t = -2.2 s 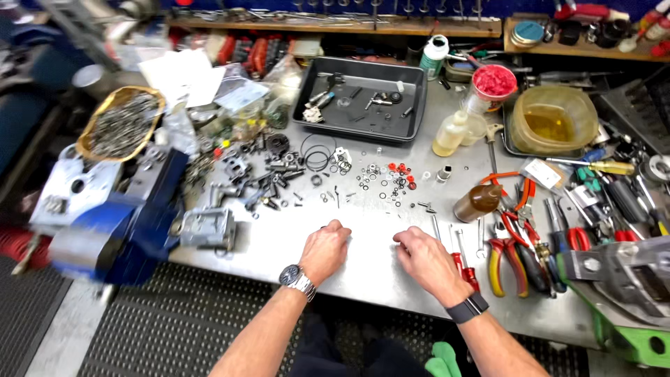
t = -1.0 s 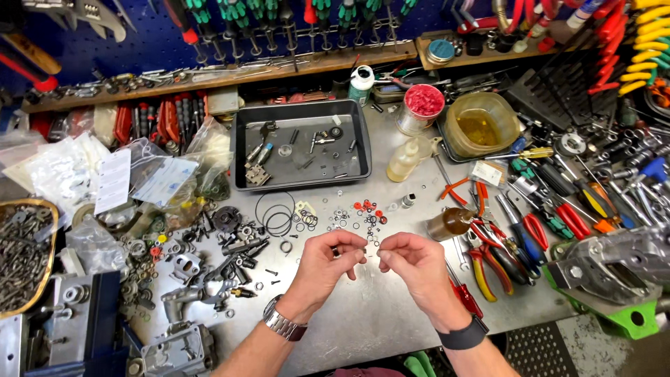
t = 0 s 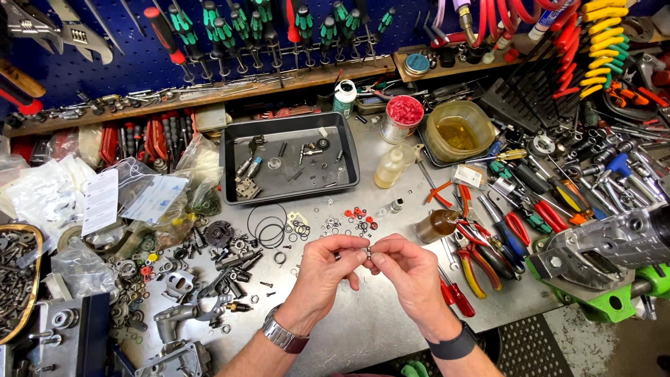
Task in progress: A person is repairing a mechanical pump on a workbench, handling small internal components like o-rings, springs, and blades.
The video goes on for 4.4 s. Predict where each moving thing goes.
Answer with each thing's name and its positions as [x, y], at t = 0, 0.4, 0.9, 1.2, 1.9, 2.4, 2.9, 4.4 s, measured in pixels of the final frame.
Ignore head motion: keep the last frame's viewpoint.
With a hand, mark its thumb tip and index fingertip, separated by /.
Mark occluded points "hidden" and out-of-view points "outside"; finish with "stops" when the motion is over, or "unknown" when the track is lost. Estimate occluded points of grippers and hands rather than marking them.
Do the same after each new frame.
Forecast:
small metal spring clip: [368, 251] [354, 248] [355, 249] [364, 247] [376, 246] [384, 248] [420, 249] hidden
small dark metal blade: hidden hidden [363, 276] [377, 244] [386, 244] [389, 249] [423, 249] hidden
left hand: [367, 254]/[371, 245] [354, 250]/[356, 239] [355, 253]/[355, 242] [362, 250]/[365, 242] [376, 249]/[376, 239] [378, 253]/[381, 248] [418, 253]/[423, 255] [581, 119]/[578, 119]
right hand: [374, 256]/[372, 254] [378, 277]/[371, 265] [369, 283]/[369, 279] [380, 249]/[379, 240] [389, 249]/[386, 236] [388, 260]/[388, 242] [426, 256]/[424, 253] outside

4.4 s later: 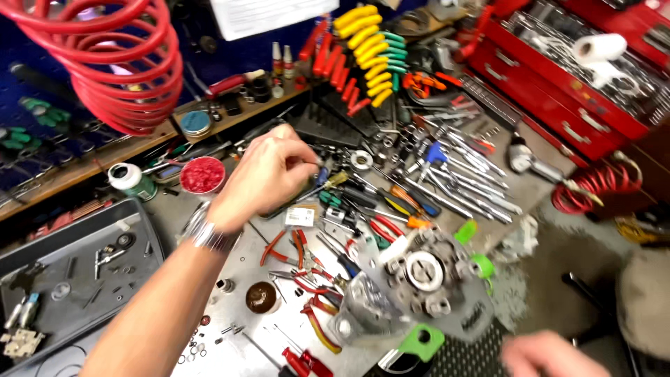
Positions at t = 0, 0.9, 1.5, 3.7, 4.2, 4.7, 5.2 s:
small metal spring clip: hidden hidden hidden hidden hidden [181, 360] outside
left hand: [312, 170]/[314, 168] [431, 250]/[414, 268] [401, 299]/[416, 301] outside outside outside outside
right hand: [522, 357]/[497, 367] [456, 242]/[448, 238] [439, 275]/[438, 271] unknown

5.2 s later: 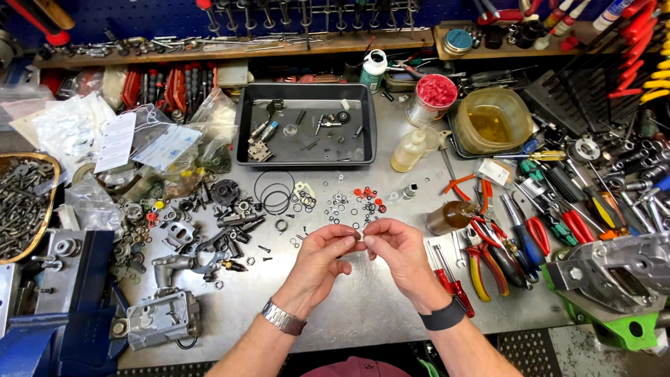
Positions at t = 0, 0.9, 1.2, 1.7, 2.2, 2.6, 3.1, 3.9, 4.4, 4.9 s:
small metal spring clip: [360, 236] [359, 235] [359, 237] [356, 238] [353, 235] [354, 235] [372, 236] [389, 237] [397, 239] [406, 241]
small dark metal blade: hidden hidden hidden hidden hidden hidden [391, 237] [403, 238] [405, 238] [412, 240]
left hand: [354, 240]/[355, 232] [357, 239]/[355, 231] [357, 241]/[355, 232] [354, 241]/[352, 232] [352, 240]/[350, 230] [353, 239]/[351, 231] [374, 241]/[371, 232] [391, 242]/[387, 232] [397, 243]/[394, 234] [406, 245]/[402, 244]
right hand: [366, 240]/[366, 233] [364, 241]/[364, 236] [363, 242]/[363, 239] [366, 261]/[359, 253] [355, 283]/[358, 279] [370, 261]/[364, 249] [393, 245]/[390, 233] [406, 244]/[405, 236] [410, 244]/[409, 236] [414, 245]/[415, 240]

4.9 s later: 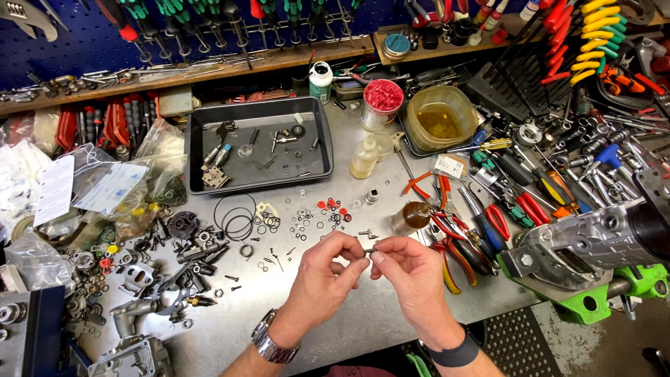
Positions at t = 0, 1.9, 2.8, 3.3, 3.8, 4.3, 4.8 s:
left hand: [364, 258]/[361, 258] [501, 105]/[498, 107] outside outside outside outside outside
right hand: [374, 255]/[375, 249] outside outside outside outside outside outside

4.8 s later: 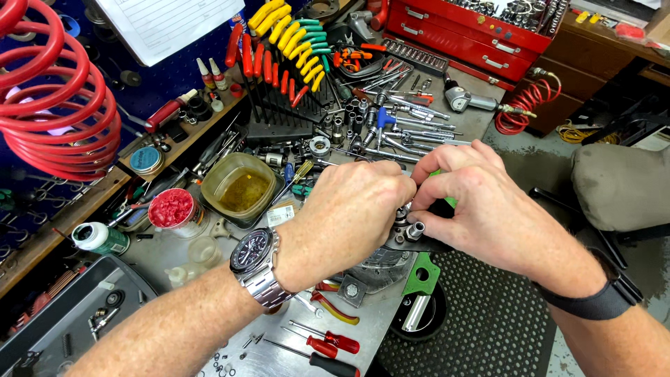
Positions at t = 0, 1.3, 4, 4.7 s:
right hand: [417, 222]/[421, 225] [417, 213]/[413, 217] [445, 283]/[452, 270] outside

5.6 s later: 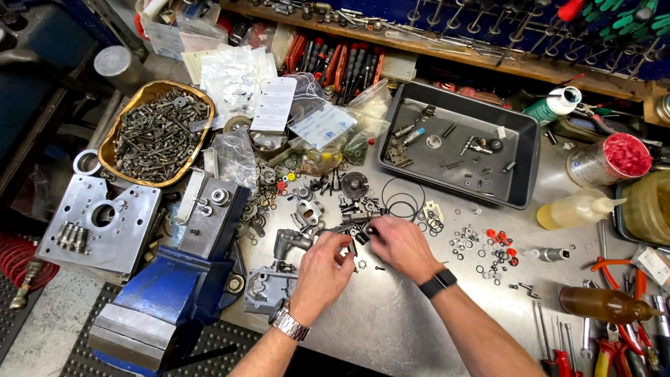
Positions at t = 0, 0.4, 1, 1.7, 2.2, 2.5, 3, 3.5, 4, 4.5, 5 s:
grey steel cylindrical fitting: [343, 251] [349, 257] [305, 266] [313, 265] [350, 285] [397, 299] [495, 324] [506, 322] [526, 335] [528, 333] [559, 364]
black threaded cylindrical fitting: hidden hidden [364, 236] [363, 253] [385, 285] [436, 307] [541, 355] [553, 342] [567, 342] [562, 342] outside
left hand: [350, 254]/[352, 245] [352, 267]/[357, 247] [309, 276]/[305, 260] [314, 274]/[319, 256] [382, 292]/[384, 276] [433, 312]/[433, 299] [522, 339]/[523, 340] [546, 343]/[541, 334] [569, 359]/[566, 332] [571, 357]/[566, 342] outside
right hand: [378, 238]/[379, 236] [374, 262]/[370, 245] [365, 241]/[365, 235] [363, 260]/[359, 249] [388, 299]/[391, 278] [438, 320]/[446, 304] [548, 367]/[565, 364] [575, 363]/[586, 360] [590, 368]/[592, 366] outside outside

